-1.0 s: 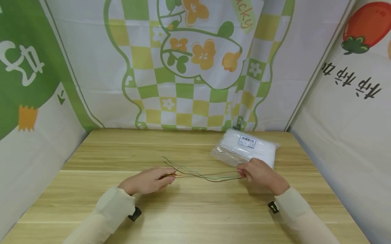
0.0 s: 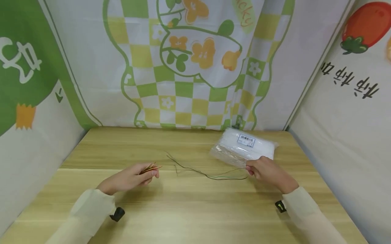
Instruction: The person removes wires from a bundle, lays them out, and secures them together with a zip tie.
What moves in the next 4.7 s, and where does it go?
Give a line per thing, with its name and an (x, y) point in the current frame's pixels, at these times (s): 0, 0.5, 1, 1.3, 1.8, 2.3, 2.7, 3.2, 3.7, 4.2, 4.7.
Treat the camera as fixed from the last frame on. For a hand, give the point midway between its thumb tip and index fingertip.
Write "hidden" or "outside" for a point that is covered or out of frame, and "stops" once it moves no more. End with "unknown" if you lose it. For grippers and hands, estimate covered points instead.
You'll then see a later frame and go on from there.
bundle of colored wires: (148, 169) (163, 162) (168, 164) (166, 164) (166, 159) (162, 159) (159, 161) (154, 160) (162, 166) (178, 175) (190, 182)
thin brown wire: (211, 174) (205, 172) (206, 168) (204, 169) (205, 168) (203, 168) (203, 173) (201, 172) (201, 173) (201, 173) hidden
left hand: (154, 173) (167, 169) (171, 168) (168, 166) (160, 162) (158, 163) (160, 166) (154, 164) (160, 170) (174, 179) (186, 185)
right hand: (243, 169) (235, 170) (237, 172) (239, 172) (242, 174) (238, 175) (234, 176) (237, 175) (235, 173) (213, 175) (199, 181)

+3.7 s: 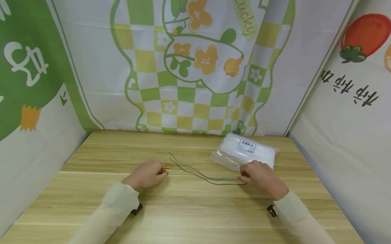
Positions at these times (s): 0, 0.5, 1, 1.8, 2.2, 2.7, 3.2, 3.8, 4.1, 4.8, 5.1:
bundle of colored wires: (163, 169) (179, 179) (191, 185) (196, 186) (188, 181) (182, 179) (182, 176) (184, 175) (183, 178) (181, 186) (181, 184)
orange wire: hidden hidden hidden (201, 186) (200, 184) (200, 179) (200, 180) (201, 180) (204, 180) (204, 178) (203, 176)
left hand: (162, 173) (175, 182) (187, 188) (194, 190) (181, 185) (177, 184) (180, 180) (182, 182) (179, 185) (175, 191) (178, 190)
right hand: (236, 177) (215, 179) (200, 185) (198, 185) (210, 179) (214, 176) (212, 179) (214, 180) (222, 177) (227, 178) (221, 181)

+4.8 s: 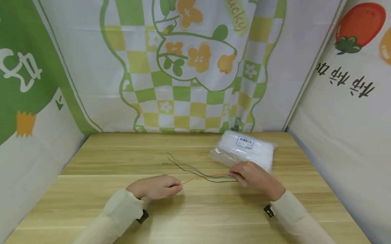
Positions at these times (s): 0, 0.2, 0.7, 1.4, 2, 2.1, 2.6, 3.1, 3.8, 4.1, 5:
bundle of colored wires: (178, 185) (178, 184) (177, 182) (174, 175) (172, 168) (177, 170) (179, 178) (167, 183) hidden hidden hidden
orange wire: (202, 176) (201, 175) (202, 176) (208, 170) (202, 180) (203, 178) (201, 180) (202, 181) (201, 178) (203, 178) (199, 173)
left hand: (172, 191) (176, 189) (176, 185) (156, 186) (174, 172) (178, 175) (182, 183) (168, 187) (159, 176) (158, 176) (160, 171)
right hand: (224, 175) (219, 179) (221, 175) (241, 172) (227, 175) (225, 175) (219, 176) (224, 174) (229, 174) (231, 172) (227, 179)

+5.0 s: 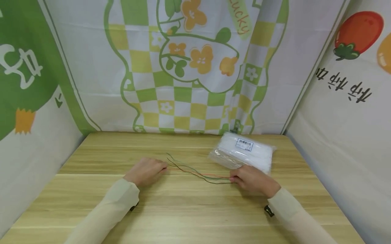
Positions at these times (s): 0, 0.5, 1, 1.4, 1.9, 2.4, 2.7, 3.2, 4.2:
bundle of colored wires: hidden hidden (163, 170) (172, 174) (184, 179) hidden hidden hidden hidden
left hand: (160, 172) (154, 170) (161, 173) (170, 176) (181, 181) (190, 183) (190, 184) (179, 183) (165, 182)
right hand: (226, 181) (229, 179) (229, 175) (215, 176) (198, 177) (192, 179) (199, 177) (209, 172) (222, 174)

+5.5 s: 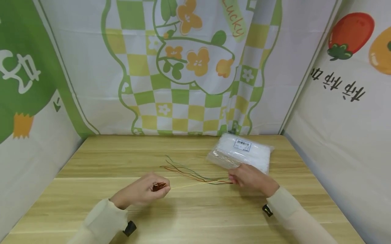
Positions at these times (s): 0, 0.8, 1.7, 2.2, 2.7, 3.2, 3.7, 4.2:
bundle of colored wires: (159, 186) (156, 175) (159, 177) (170, 179) (183, 181) (191, 183) hidden hidden
yellow wire: (199, 184) (195, 177) stops
left hand: (160, 189) (157, 179) (157, 180) (167, 182) (180, 184) (192, 186) (189, 187) (183, 186)
right hand: (227, 178) (223, 177) (221, 177) (223, 173) (205, 177) (192, 181) (196, 179) (203, 176)

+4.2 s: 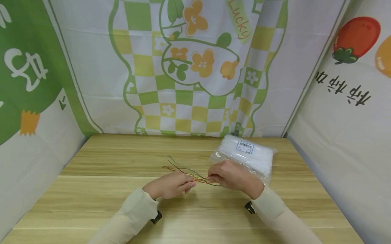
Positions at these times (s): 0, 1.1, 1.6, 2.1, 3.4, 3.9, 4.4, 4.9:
bundle of colored wires: hidden hidden hidden hidden (184, 181) (177, 177) (170, 174) (163, 170)
orange wire: (202, 179) (205, 177) (205, 173) (220, 178) (210, 182) (210, 178) (206, 179) (203, 179)
left hand: (186, 186) (186, 178) (169, 176) (149, 173) (186, 184) (175, 179) (170, 177) (167, 174)
right hand: (206, 178) (211, 176) (228, 172) (245, 169) (230, 176) (235, 177) (233, 181) (230, 178)

